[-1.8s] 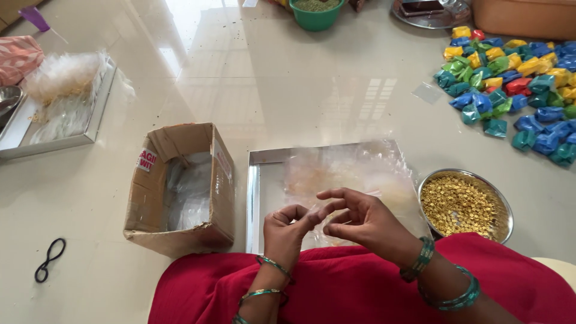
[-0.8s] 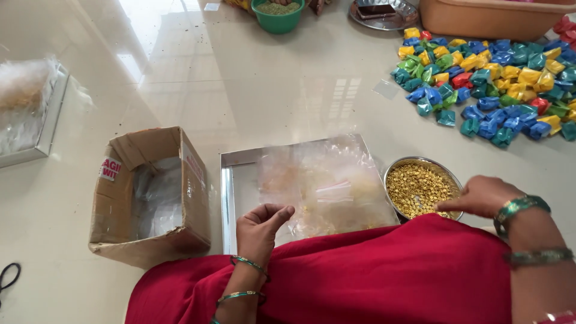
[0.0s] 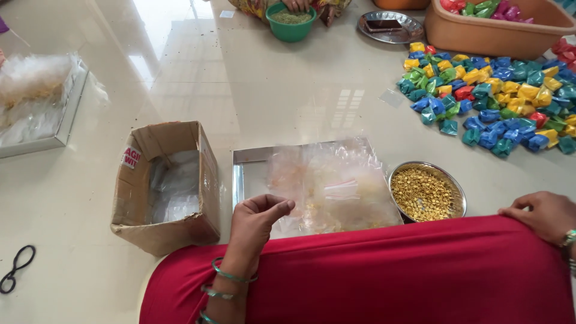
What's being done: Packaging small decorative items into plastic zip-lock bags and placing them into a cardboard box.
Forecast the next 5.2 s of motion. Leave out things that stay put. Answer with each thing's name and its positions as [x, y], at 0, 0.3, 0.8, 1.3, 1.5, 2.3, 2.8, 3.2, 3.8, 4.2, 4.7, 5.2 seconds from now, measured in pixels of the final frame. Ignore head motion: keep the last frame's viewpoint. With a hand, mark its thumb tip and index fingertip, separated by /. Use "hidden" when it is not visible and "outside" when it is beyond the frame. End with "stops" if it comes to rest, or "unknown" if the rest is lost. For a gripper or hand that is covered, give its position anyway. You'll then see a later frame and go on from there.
small clear zip-lock bag: [296, 218] [292, 216] [298, 211] [298, 208] [299, 207] [310, 213] [312, 214] [312, 216] [312, 215] [310, 212] [315, 205] [316, 199]
pinch of gold beads: hidden hidden hidden hidden hidden hidden [328, 196] [327, 198] [326, 199] [309, 214] [316, 207] [316, 198]
left hand: [289, 204]/[290, 205] [284, 202]/[285, 205] [291, 199]/[287, 200] [291, 197]/[289, 197] [292, 197]/[288, 197] [302, 209]/[295, 211] [305, 217]/[300, 216] [305, 217]/[300, 217] [305, 218]/[301, 219] [304, 213]/[301, 214] [301, 203]/[305, 204] [305, 207]/[306, 201]
right hand: [502, 213]/[514, 216] [497, 226]/[502, 228] [403, 194]/[416, 196] [427, 180]/[424, 178] [433, 178]/[430, 175] [330, 188]/[322, 190] [334, 195]/[319, 196] [330, 198]/[319, 198] [332, 196]/[319, 197] [338, 185]/[328, 185] [427, 173]/[426, 170] [327, 184]/[322, 186]

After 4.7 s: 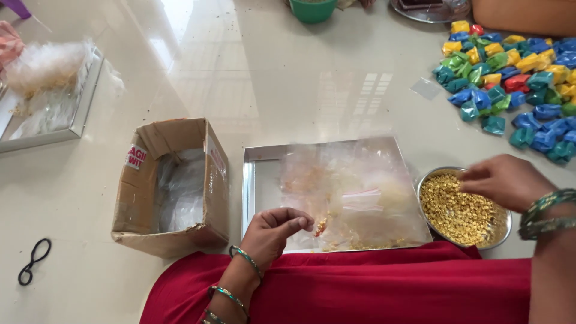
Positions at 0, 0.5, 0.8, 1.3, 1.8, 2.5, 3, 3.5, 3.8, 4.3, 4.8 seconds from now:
small clear zip-lock bag: [320, 224] [320, 218] [319, 214] [320, 226] [320, 223] [296, 224] hidden hidden hidden hidden hidden
small clear zip-lock bag: hidden hidden hidden hidden hidden hidden [279, 221] [314, 223] [321, 229] [327, 236] [338, 245]
pinch of gold beads: [321, 227] [321, 217] [320, 215] [323, 226] [325, 223] [293, 218] hidden hidden hidden hidden hidden
left hand: [304, 221]/[309, 222] [308, 226]/[310, 218] [301, 218]/[301, 216] [306, 225]/[308, 223] [304, 222]/[307, 220] [256, 214]/[256, 201] [273, 216]/[272, 195] [293, 218]/[308, 199] [316, 231]/[317, 210] [334, 241]/[325, 227] [326, 234]/[326, 231]
right hand: [460, 190]/[459, 185] [333, 205]/[329, 204] [334, 201]/[330, 200] [317, 216]/[313, 205] [326, 213]/[324, 212] [304, 227]/[304, 222] [285, 235]/[291, 219] [332, 223]/[328, 202] [337, 229]/[324, 211] [339, 227]/[330, 214] [348, 226]/[336, 211]

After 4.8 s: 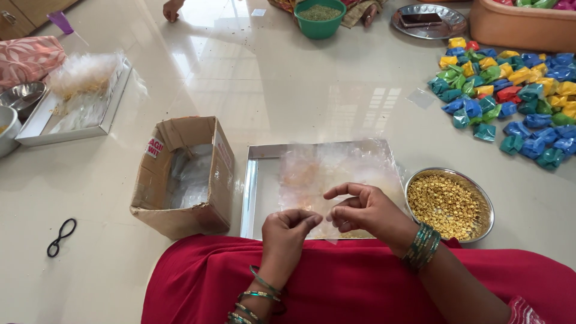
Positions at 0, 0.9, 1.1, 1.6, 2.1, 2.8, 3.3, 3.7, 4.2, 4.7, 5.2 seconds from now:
right hand: [335, 209]/[327, 198] [329, 209]/[321, 193] [329, 213]/[321, 195] [327, 224]/[315, 198] [328, 226]/[315, 197] [325, 229]/[312, 199] [325, 226]/[311, 195] [324, 223]/[314, 190] [322, 229]/[310, 199] [323, 231]/[308, 200] [324, 226]/[310, 200]

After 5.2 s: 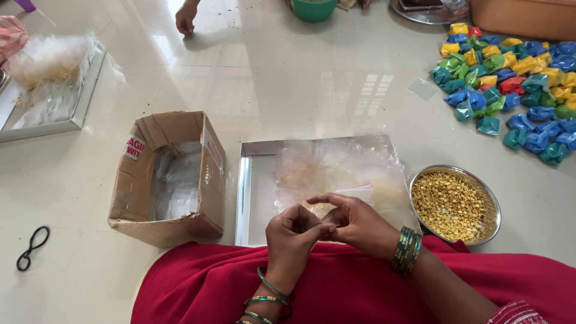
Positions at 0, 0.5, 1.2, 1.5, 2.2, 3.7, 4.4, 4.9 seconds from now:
small clear zip-lock bag: [326, 229] [326, 214] [317, 224] [309, 228] [309, 226] [292, 223] [295, 224] [302, 221]
left hand: [329, 225]/[317, 225] [319, 218]/[316, 216] [315, 212]/[313, 213] [300, 209]/[297, 212] [296, 217]/[305, 214] [290, 218]/[295, 205] [299, 219]/[300, 209] [305, 218]/[307, 213]
right hand: [324, 234]/[308, 205] [339, 211]/[336, 197] [324, 222]/[321, 217] [321, 225]/[315, 224] [320, 223]/[314, 215] [428, 202]/[433, 204] [452, 176]/[452, 175] [454, 144]/[443, 144]

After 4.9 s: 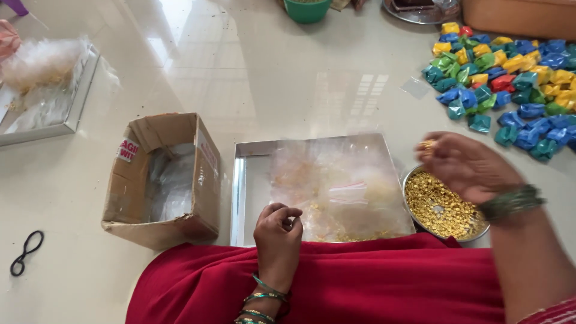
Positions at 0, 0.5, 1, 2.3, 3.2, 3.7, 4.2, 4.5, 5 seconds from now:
small clear zip-lock bag: [293, 222] [298, 227] [299, 228] [303, 226] [300, 223] [293, 228] [295, 231] stops
pinch of gold beads: [427, 145] [301, 222] [301, 225] hidden [302, 232] [293, 236] [294, 239] stops
left hand: [296, 220]/[298, 214] [303, 222]/[300, 214] [303, 224]/[301, 216] [301, 226]/[305, 215] [282, 208]/[287, 203] [266, 202]/[274, 195] [281, 201]/[289, 197] [277, 199]/[286, 195] [281, 200]/[292, 200]
right hand: [441, 143]/[430, 143] [311, 219]/[300, 221] [310, 218]/[301, 216] [325, 215]/[316, 206] [316, 226]/[313, 229] [312, 230]/[306, 231] [311, 231]/[305, 232] stops

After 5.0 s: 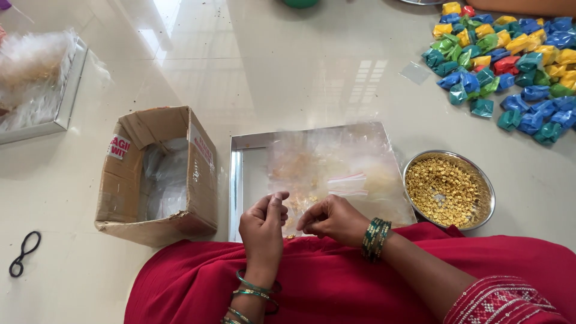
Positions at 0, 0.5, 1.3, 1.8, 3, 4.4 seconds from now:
small clear zip-lock bag: [291, 229] [293, 232] [288, 221] [290, 209] hidden hidden
pinch of gold beads: [290, 237] [292, 239] [287, 225] [294, 207] hidden hidden
left hand: [276, 195]/[287, 195] [277, 195]/[287, 198] [274, 215]/[275, 207] [273, 210]/[277, 210] [266, 257]/[263, 259] [106, 178]/[113, 177]
right hand: [308, 229]/[301, 230] [308, 230]/[302, 229] [306, 216]/[299, 211] [351, 172]/[344, 166] [438, 158]/[430, 155] [457, 157]/[453, 155]

